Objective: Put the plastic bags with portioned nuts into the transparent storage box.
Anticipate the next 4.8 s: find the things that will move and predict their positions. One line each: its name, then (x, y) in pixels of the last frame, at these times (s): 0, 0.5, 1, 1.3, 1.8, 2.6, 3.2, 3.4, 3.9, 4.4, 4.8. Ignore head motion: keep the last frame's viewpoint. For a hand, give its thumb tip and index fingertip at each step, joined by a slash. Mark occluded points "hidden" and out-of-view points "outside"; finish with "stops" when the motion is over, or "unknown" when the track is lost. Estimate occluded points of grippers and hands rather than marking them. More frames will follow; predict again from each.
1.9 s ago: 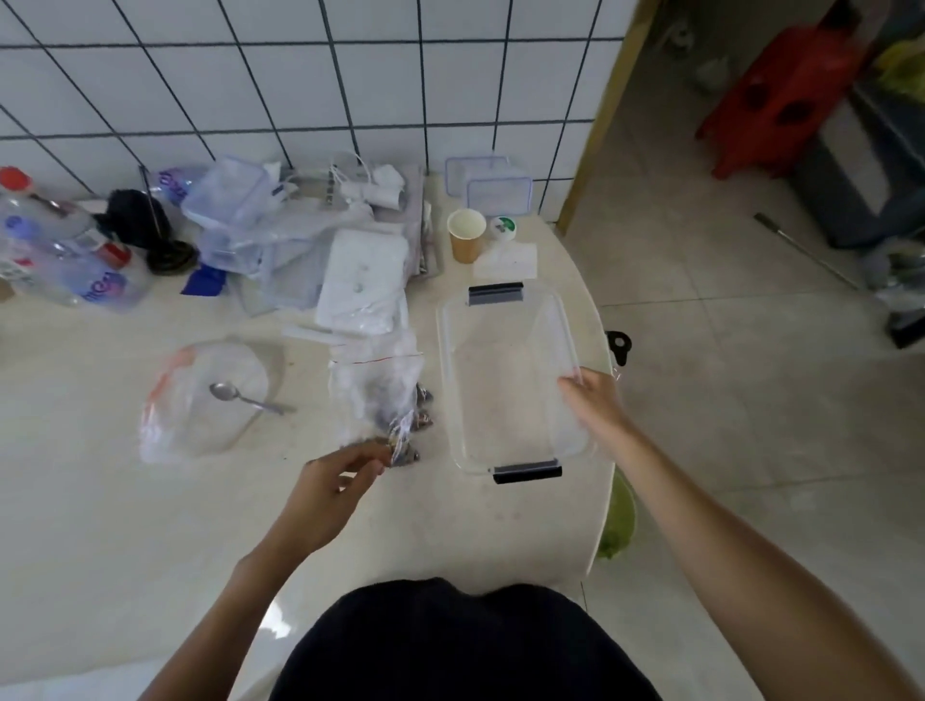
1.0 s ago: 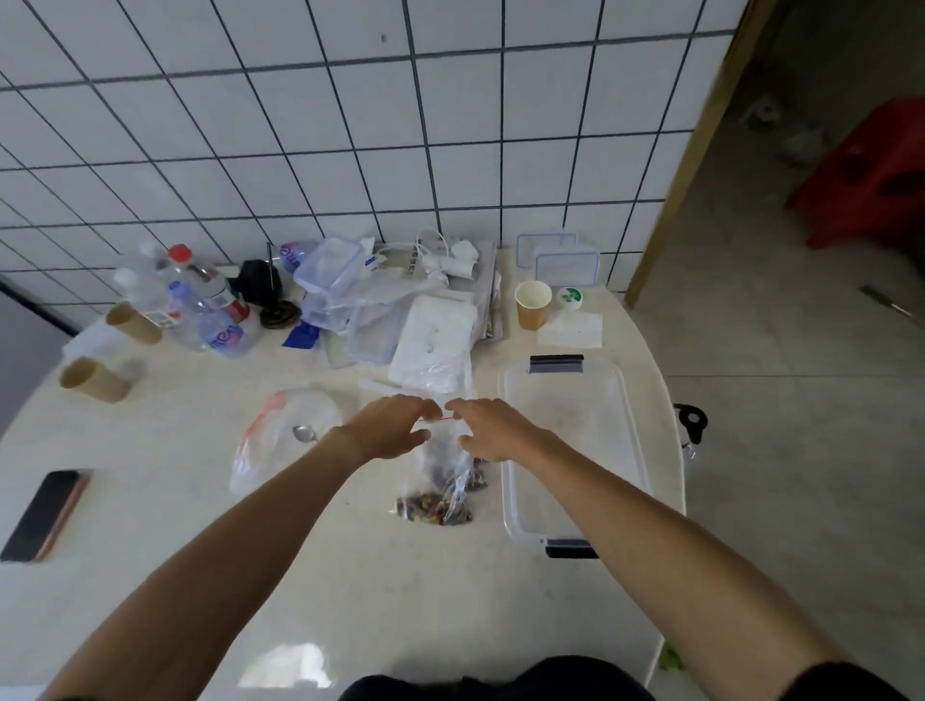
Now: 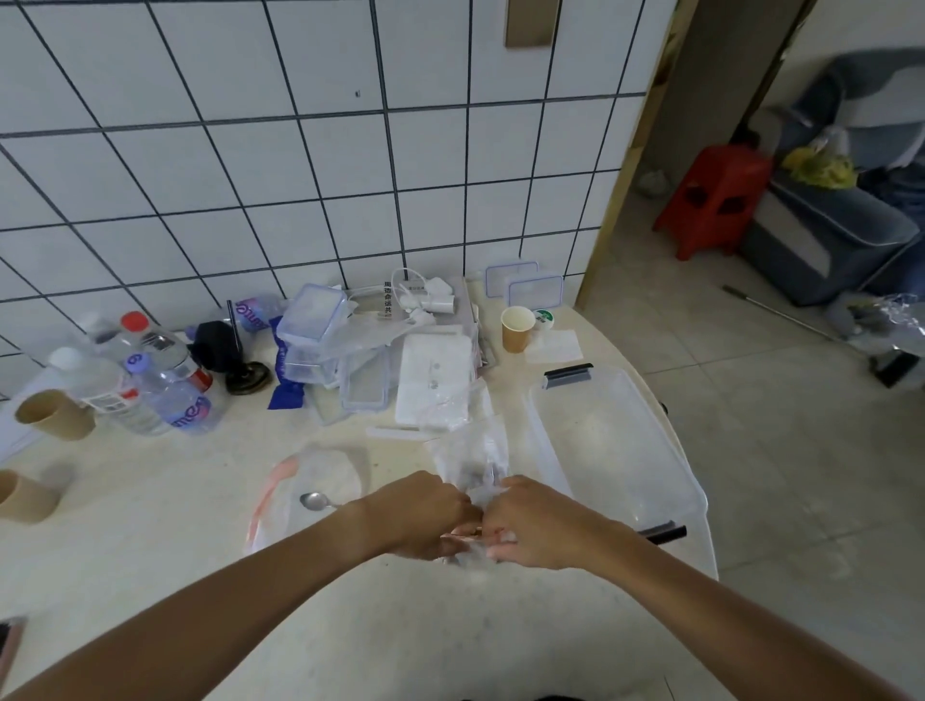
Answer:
clear zip bag of nuts: (473, 546) (468, 553) (472, 552) (467, 557) (471, 568) (472, 557) (470, 560) stops
left hand: (461, 539)/(459, 527) (444, 546)/(441, 530) (446, 549)/(429, 539) (444, 549)/(430, 541) (437, 537)/(433, 529) (451, 529)/(455, 531) (446, 525)/(450, 528) (444, 525)/(448, 531) (442, 530)/(447, 536) (451, 527)/(453, 531) (456, 527)/(456, 531)
right hand: (479, 537)/(491, 538) (488, 534)/(492, 533) (491, 527)/(500, 524) (490, 528)/(509, 530) (484, 539)/(497, 530) (467, 530)/(471, 531) (450, 525)/(456, 526) (448, 524)/(454, 528) (447, 534)/(452, 528) (458, 534)/(462, 532) (455, 533)/(464, 533)

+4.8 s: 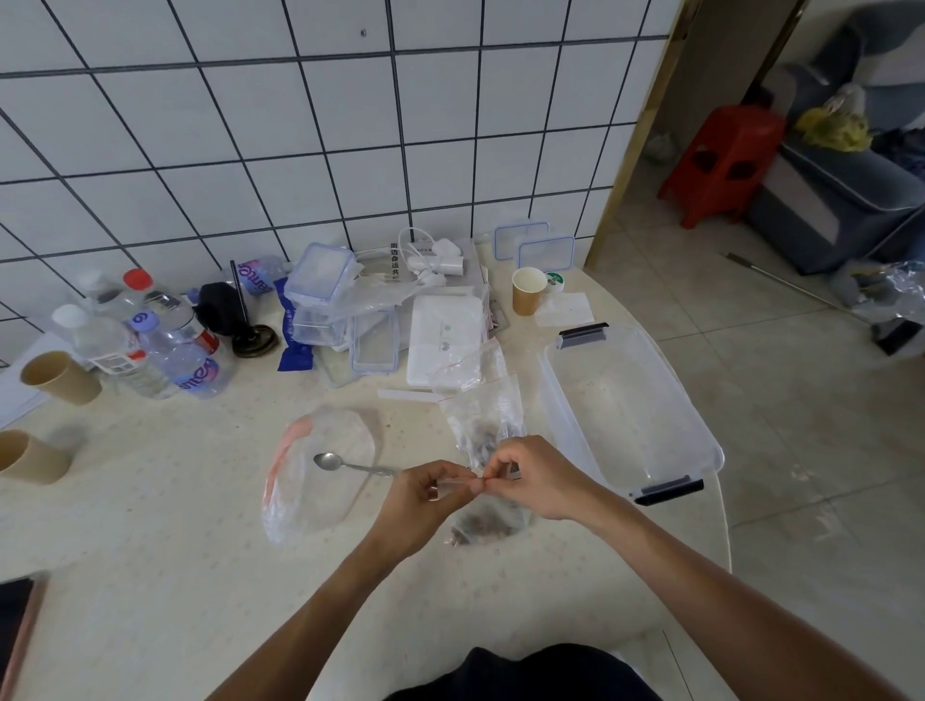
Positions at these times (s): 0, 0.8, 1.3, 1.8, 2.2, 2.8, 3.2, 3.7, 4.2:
clear zip bag of nuts: (484, 418) (484, 418) (484, 418) (491, 412) (490, 422) (479, 447) (462, 454) stops
left hand: (477, 480)/(477, 484) (449, 476)/(442, 497) (441, 484)/(446, 481) (417, 398)/(427, 412) (457, 409)/(447, 407) (460, 441)/(457, 441) (430, 441)/(428, 444) (438, 431)/(437, 436) (437, 434)/(436, 438)
right hand: (476, 486)/(484, 487) (526, 479)/(529, 490) (533, 492)/(533, 486) (518, 370)/(517, 374) (500, 389)/(524, 373) (506, 432)/(506, 431) (468, 435)/(471, 438) (443, 434)/(447, 430) (445, 426)/(449, 431)

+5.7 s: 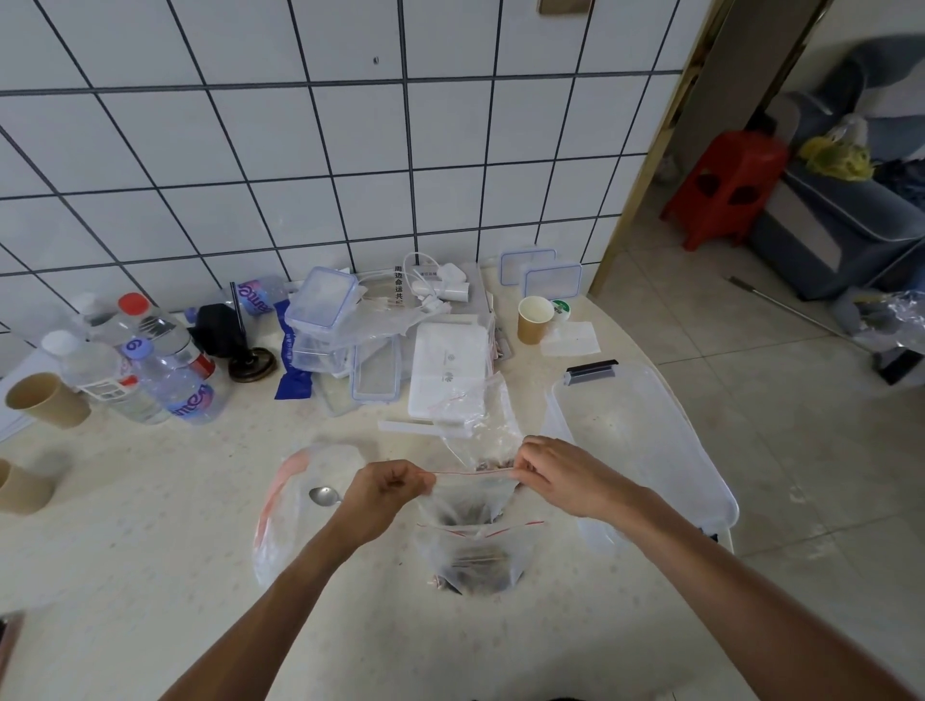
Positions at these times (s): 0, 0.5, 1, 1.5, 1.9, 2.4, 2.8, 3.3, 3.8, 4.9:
clear zip bag of nuts: (483, 428) (483, 428) (485, 413) (485, 422) (464, 440) (457, 444) (454, 443) (462, 441) (458, 445) (460, 449)
left hand: (430, 480)/(430, 493) (403, 442)/(421, 460) (449, 418)/(447, 427) (450, 424)/(446, 425) (447, 430)/(444, 429) (436, 430)/(437, 429) (439, 426)/(440, 429) (439, 428)/(444, 429) (441, 424)/(440, 430) (419, 436)/(416, 439)
right hand: (509, 468)/(523, 475) (523, 437)/(524, 442) (487, 399)/(520, 384) (502, 422)/(506, 423) (461, 431)/(462, 432) (444, 428)/(449, 429) (442, 423)/(446, 428) (442, 428)/(447, 426) (446, 423)/(449, 428) (490, 434)/(515, 450)

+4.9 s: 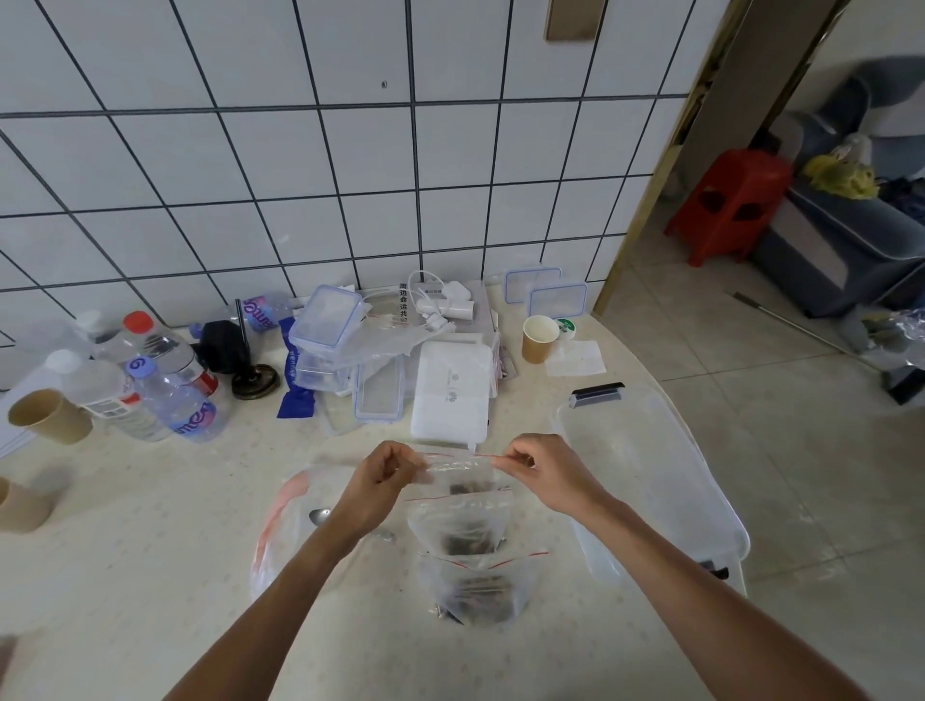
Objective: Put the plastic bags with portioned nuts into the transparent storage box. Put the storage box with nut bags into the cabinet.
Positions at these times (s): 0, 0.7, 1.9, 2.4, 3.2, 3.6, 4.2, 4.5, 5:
transparent storage box with black latches: (650, 480) (650, 480) (650, 480) (650, 480) (650, 480) (650, 480) (662, 566) outside outside
clear zip bag of nuts: (483, 590) (483, 590) (489, 562) (683, 452) (635, 515) (638, 532) stops
clear zip bag of nuts: (462, 528) (470, 528) (489, 560) (680, 445) (632, 510) (634, 526) stops
clear zip bag of nuts: (464, 478) (474, 509) (493, 556) (680, 438) (632, 505) (633, 522) stops
left hand: (421, 461)/(418, 463) (432, 496)/(439, 508) (489, 490)/(490, 485) (666, 373)/(669, 373) (601, 461)/(591, 454) (621, 394)/(613, 375) (583, 464)/(568, 464) (618, 643)/(606, 628) outside
right hand: (493, 459)/(520, 476) (510, 490)/(502, 494) (533, 483)/(524, 492) (727, 366)/(712, 373) (627, 470)/(629, 466) (729, 482)/(728, 463) (773, 643)/(766, 635) outside outside

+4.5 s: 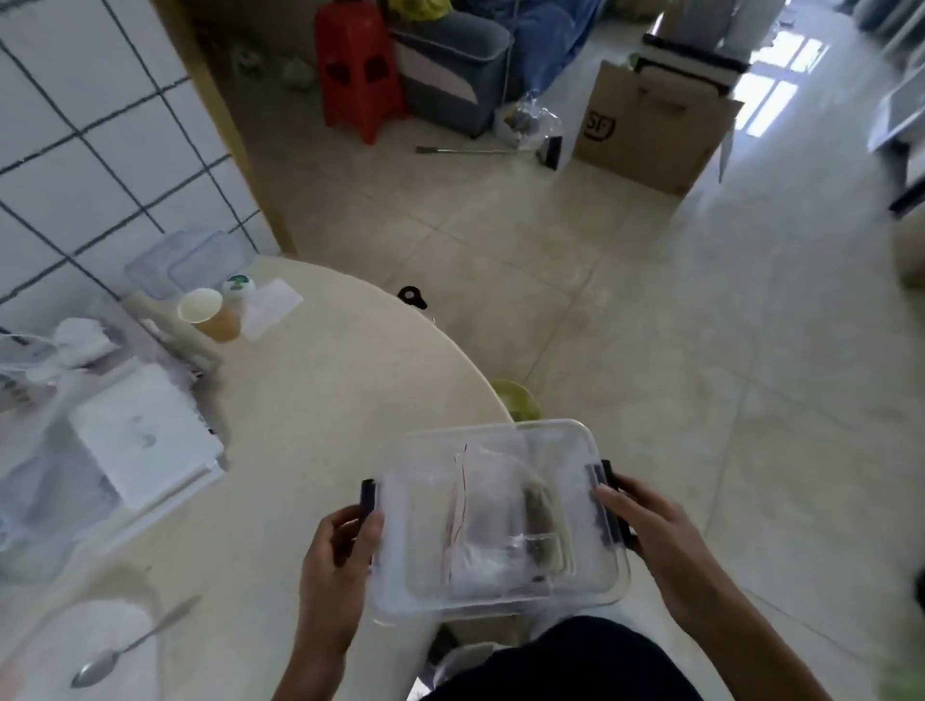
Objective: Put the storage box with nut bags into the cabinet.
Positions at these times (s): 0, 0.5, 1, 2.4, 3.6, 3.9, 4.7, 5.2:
transparent storage box with black latches: (494, 517) (712, 425) (869, 345) outside outside hidden hidden hidden
left hand: (377, 519)/(369, 515) (613, 380)/(593, 382) (802, 274)/(773, 281) outside unknown
right hand: (597, 490)/(588, 477) (848, 448)/(821, 436) outside outside outside unknown

